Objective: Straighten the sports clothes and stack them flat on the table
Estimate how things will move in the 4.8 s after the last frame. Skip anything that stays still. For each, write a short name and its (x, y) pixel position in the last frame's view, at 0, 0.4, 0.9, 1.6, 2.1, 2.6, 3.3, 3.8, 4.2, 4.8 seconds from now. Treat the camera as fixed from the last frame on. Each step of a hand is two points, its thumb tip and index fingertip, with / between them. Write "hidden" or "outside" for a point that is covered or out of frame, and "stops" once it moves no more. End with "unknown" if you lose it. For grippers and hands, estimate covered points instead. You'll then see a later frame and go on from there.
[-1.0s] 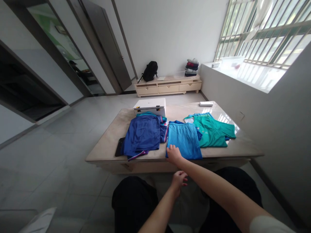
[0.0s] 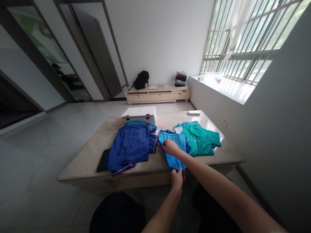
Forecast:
light blue sports garment: (174, 149) (175, 181) (196, 141) (194, 179) (219, 109) (196, 133) (198, 141) stops
navy polo shirt with striped trim: (130, 146) (130, 146) (130, 146) (130, 146) (130, 146) (130, 146) (130, 146) (132, 144) (133, 145) (162, 195)
right hand: (161, 146)/(162, 146) (208, 154)/(209, 155) (231, 124)/(229, 121) (228, 158)/(227, 155) (227, 86)/(226, 88) (185, 146)/(185, 147) (182, 153)/(182, 153) (166, 163)/(163, 162) (160, 167)/(158, 165) (160, 165)/(155, 171)

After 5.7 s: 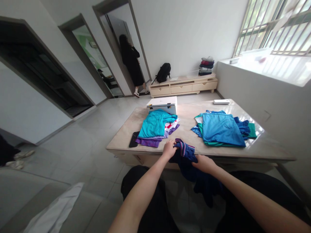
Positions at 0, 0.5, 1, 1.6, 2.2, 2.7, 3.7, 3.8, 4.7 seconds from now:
navy polo shirt with striped trim: (192, 167) (188, 161) (198, 158) (185, 164) (198, 154) (201, 154) (202, 160) (202, 159) (184, 157)
left hand: (177, 147)/(178, 146) (188, 148)/(184, 138) (182, 152)/(181, 151) (189, 150)/(187, 139) (185, 158)/(184, 157) (188, 151)/(189, 149) (193, 159)/(192, 150) (192, 157)/(190, 148) (170, 138)/(170, 136)
right hand: (193, 164)/(194, 163) (192, 144)/(192, 142) (211, 133)/(212, 132) (187, 150)/(186, 147) (208, 134)/(208, 129) (210, 133)/(206, 131) (209, 142)/(207, 140) (210, 141)/(208, 139) (203, 140)/(202, 138)

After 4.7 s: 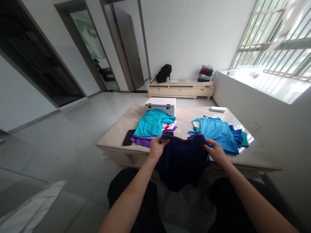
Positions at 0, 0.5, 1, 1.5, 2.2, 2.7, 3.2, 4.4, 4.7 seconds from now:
navy polo shirt with striped trim: (182, 161) (185, 160) (187, 166) (194, 165) (196, 167) (196, 164) (188, 165) (178, 165) (177, 176)
left hand: (171, 140)/(170, 138) (169, 140)/(168, 135) (169, 132)/(167, 131) (166, 123)/(165, 117) (178, 136)/(172, 123) (174, 139)/(172, 131) (163, 136)/(160, 135) (178, 130)/(180, 133) (180, 138)/(181, 138)
right hand: (202, 144)/(200, 142) (204, 149)/(198, 141) (207, 147)/(203, 139) (215, 134)/(215, 129) (210, 134)/(210, 130) (217, 133)/(212, 136) (208, 147)/(206, 138) (191, 153)/(186, 153) (183, 164)/(179, 160)

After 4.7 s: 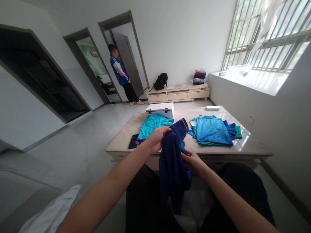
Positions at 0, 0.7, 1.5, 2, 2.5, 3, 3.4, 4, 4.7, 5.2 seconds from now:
navy polo shirt with striped trim: (174, 162) (185, 156) (185, 171) (182, 181) (188, 169) (188, 155) (185, 161) (173, 164) (138, 183) (129, 193)
left hand: (172, 130)/(173, 130) (160, 134)/(165, 131) (160, 149)/(159, 144) (182, 142)/(185, 140) unknown
right hand: (180, 153)/(177, 152) (205, 134)/(197, 132) (208, 151)/(204, 144) (184, 159)/(185, 157) (186, 145)/(193, 130) (189, 133)/(194, 123) (184, 137)/(188, 128) (187, 175)/(184, 171) outside (162, 180)/(163, 187)

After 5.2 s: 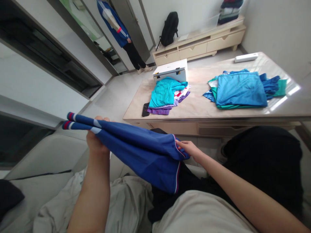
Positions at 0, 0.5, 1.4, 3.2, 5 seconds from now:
navy polo shirt with striped trim: (143, 152) (144, 143) (144, 145) (192, 120) hidden
left hand: (93, 123)/(100, 128) (92, 116)/(105, 116) (99, 113)/(105, 114) (130, 82)/(123, 69) unknown
right hand: (174, 142)/(175, 147) (182, 139)/(183, 129) (187, 161)/(182, 159) (289, 117)/(279, 112) unknown

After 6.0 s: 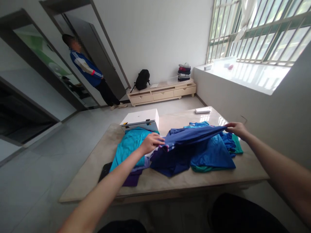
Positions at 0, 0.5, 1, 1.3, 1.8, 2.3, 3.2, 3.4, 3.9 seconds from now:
navy polo shirt with striped trim: (182, 146) (187, 148) (184, 153) (186, 153) (174, 157) (176, 158) (184, 202) (200, 228) (199, 143)
left hand: (160, 143)/(164, 143) (161, 171)/(165, 169) (160, 184)/(165, 183) (170, 166)/(172, 159) (176, 179)/(177, 167) (166, 153)/(166, 149) (165, 193)/(169, 181) (182, 195)/(179, 180) (195, 120)/(192, 114)

